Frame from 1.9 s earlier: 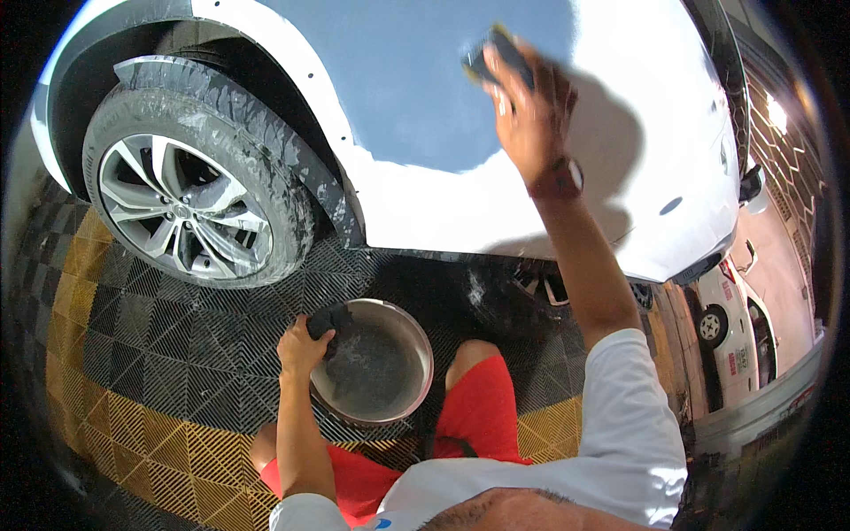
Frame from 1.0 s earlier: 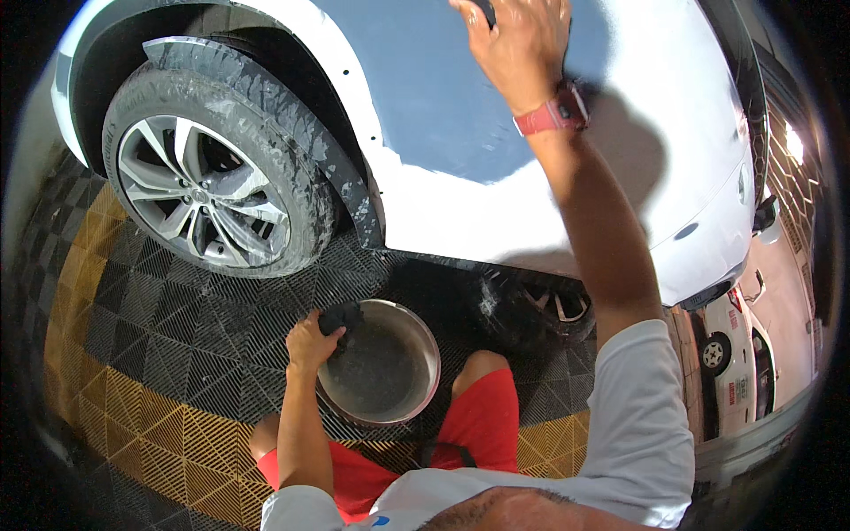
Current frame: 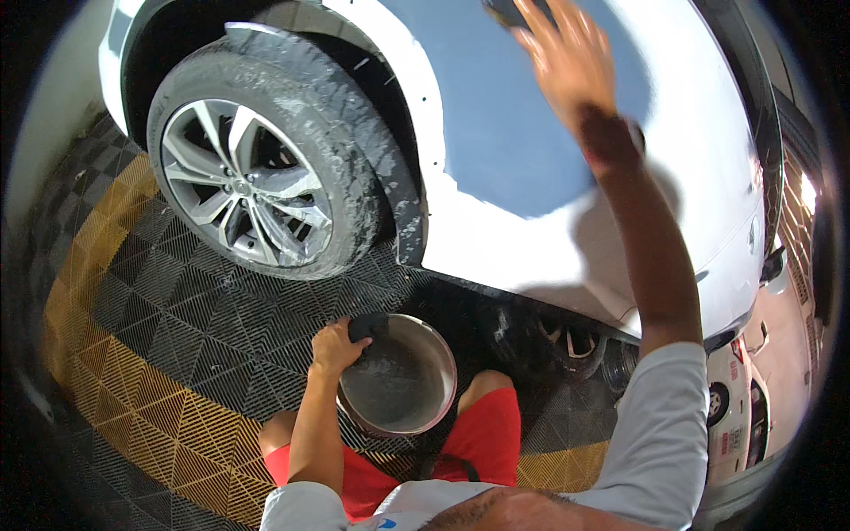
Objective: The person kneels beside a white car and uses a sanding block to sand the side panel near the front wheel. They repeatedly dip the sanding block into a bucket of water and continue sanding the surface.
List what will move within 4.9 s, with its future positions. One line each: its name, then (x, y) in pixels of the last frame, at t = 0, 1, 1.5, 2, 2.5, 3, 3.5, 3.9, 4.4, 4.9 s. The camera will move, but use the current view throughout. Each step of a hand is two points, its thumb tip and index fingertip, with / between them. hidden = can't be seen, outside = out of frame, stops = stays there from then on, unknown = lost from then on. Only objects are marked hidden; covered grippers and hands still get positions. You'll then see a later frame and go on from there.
black and yellow sanding block with sandpaper: (515, 11) hidden hidden hidden hidden outside (563, 62) (554, 42) (563, 149) (567, 128)
right hand: (523, 22)/outside outside outside outside outside (523, 13)/outside (558, 72)/(548, 33) (560, 76)/(547, 36) (555, 151)/(552, 124) (559, 137)/(553, 110)

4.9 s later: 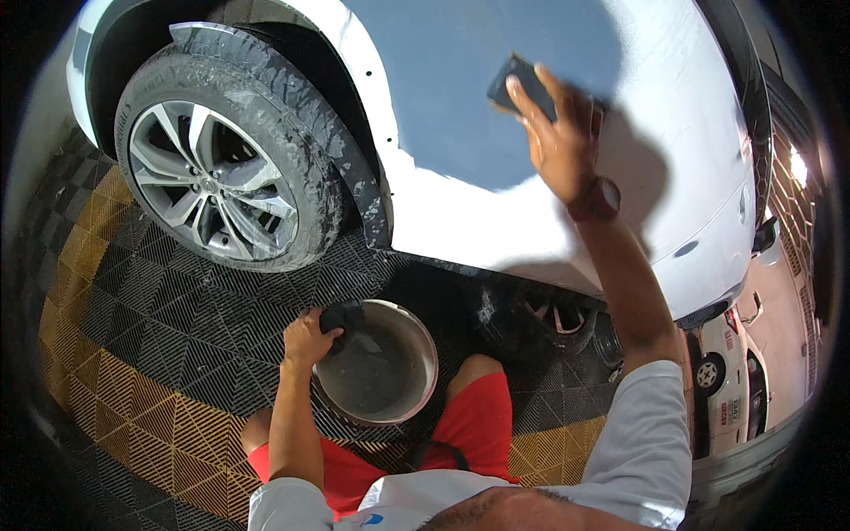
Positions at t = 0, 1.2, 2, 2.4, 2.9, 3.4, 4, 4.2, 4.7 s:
black and yellow sanding block with sandpaper: (523, 90) (477, 6) (544, 50) (517, 58) (482, 70) (448, 83) (498, 171) (405, 37) (379, 226)
right hand: (517, 101)/(505, 71) (488, 37)/(471, 0) (537, 85)/(539, 48) (557, 38)/outside (522, 16)/outside (475, 119)/(432, 92) (489, 173)/(454, 156) (411, 67)/(354, 40) outside

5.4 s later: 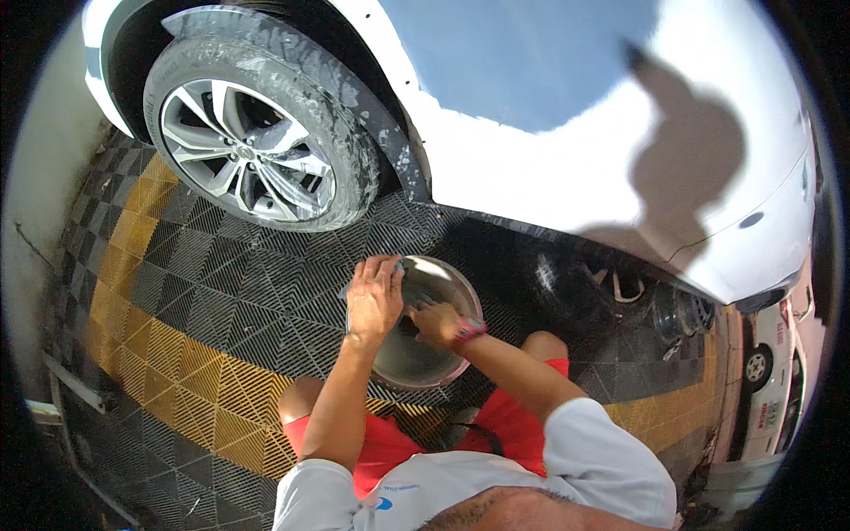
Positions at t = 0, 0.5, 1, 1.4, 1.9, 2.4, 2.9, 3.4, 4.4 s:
black and yellow sanding block with sandpaper: (417, 313) (423, 311) (430, 308) (433, 304) (428, 311) (428, 311) (426, 309) (431, 307) (404, 332)
left hand: (402, 275)/(399, 259) (383, 338)/(380, 335) (381, 334)/(374, 335) outside (562, 12)/outside (490, 175)/(511, 126) (438, 106)/(390, 50) (519, 200)/(495, 142) (367, 309)/(389, 308)
right hand: (417, 324)/(409, 306) (405, 348)/(406, 329) (422, 328)/(437, 307) (424, 324)/(438, 306) (422, 328)/(436, 309) (422, 327)/(436, 309) (421, 326)/(436, 307) (422, 323)/(437, 305) (417, 352)/(419, 326)

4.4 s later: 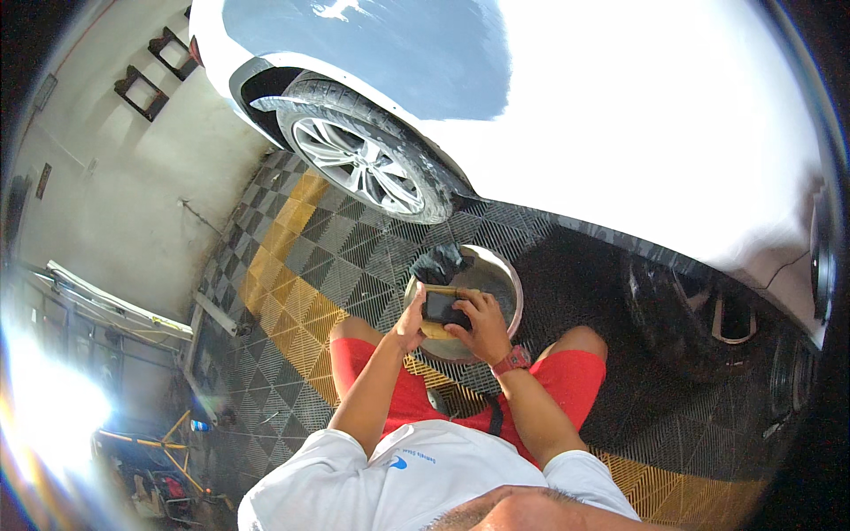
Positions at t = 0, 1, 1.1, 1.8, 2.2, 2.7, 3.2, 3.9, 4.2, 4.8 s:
black and yellow sanding block with sandpaper: (446, 309) (506, 299) (500, 303) (481, 290) (461, 280) (446, 266) (428, 318) outside outside (266, 3)
left hand: (418, 282)/(448, 289) (476, 303)/(482, 323) (478, 315)/(478, 328) (462, 284)/(452, 263) (448, 281)/(452, 266) (441, 255)/(455, 250) (427, 310)/(433, 310) outside outside outside/(257, 5)
right hand: (449, 328)/(455, 305) (514, 298)/(512, 290) (525, 297)/(517, 291) (504, 278)/(499, 272) (461, 274)/(474, 266) (514, 281)/(501, 281) (436, 249)/(439, 273) outside outside outside

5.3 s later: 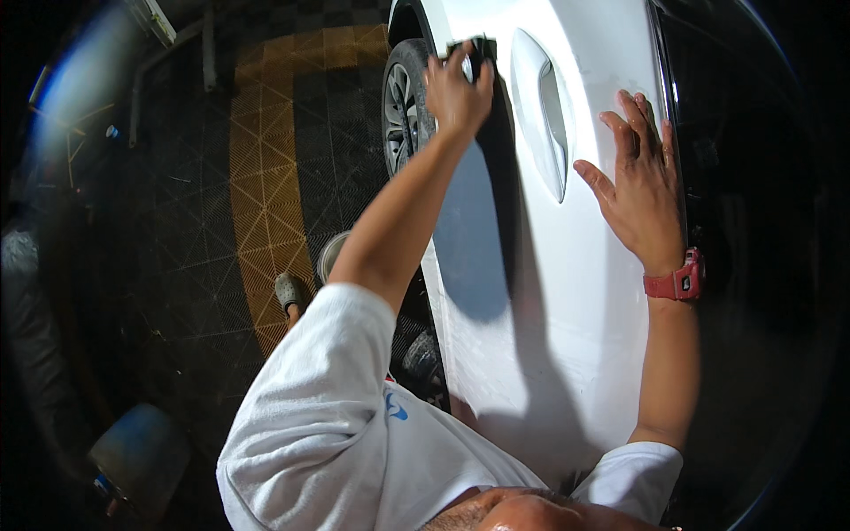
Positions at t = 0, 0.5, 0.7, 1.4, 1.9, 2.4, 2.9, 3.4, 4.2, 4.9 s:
black and yellow sanding block with sandpaper: (471, 61) (465, 50) (495, 141) (461, 96) (487, 137) (486, 105) (471, 55) (482, 147) (488, 285) (465, 150)
left hand: (486, 68)/(463, 48) (483, 57)/(458, 39) (509, 141)/(491, 111) (476, 102)/(456, 80) (499, 141)/(482, 112) (505, 115)/(487, 88) (488, 61)/(463, 41) (494, 162)/(482, 129) (494, 297)/(487, 270) (480, 161)/(461, 135)
right hand: (583, 160)/(608, 114) (585, 161)/(609, 115) (589, 165)/(615, 121) (590, 164)/(615, 121) (589, 163)/(614, 121) (591, 162)/(615, 119) (587, 159)/(611, 114) (590, 155)/(614, 111) (605, 163)/(631, 117) (617, 161)/(631, 116)

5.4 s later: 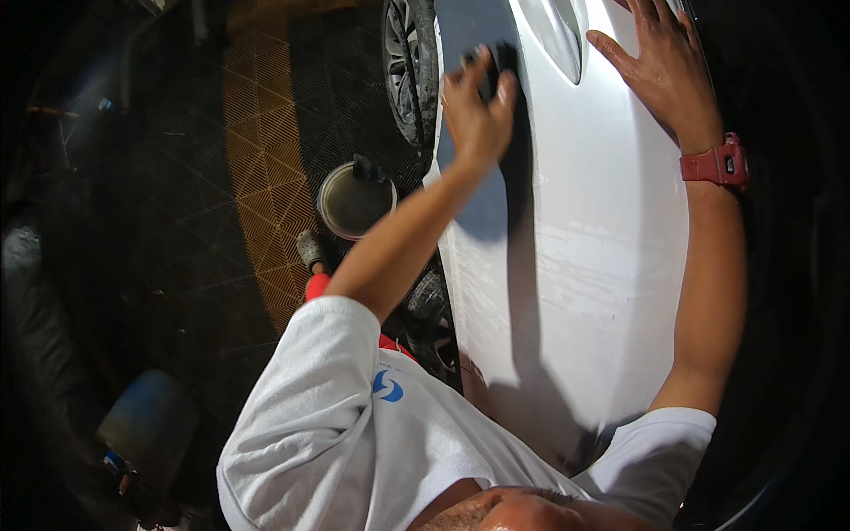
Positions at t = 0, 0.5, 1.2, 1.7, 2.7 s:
black and yellow sanding block with sandpaper: (490, 74) (519, 119) outside outside (496, 106)
left hand: (509, 82)/(482, 57) (537, 127)/(513, 97) (496, 2)/outside outside (503, 121)/(492, 83)

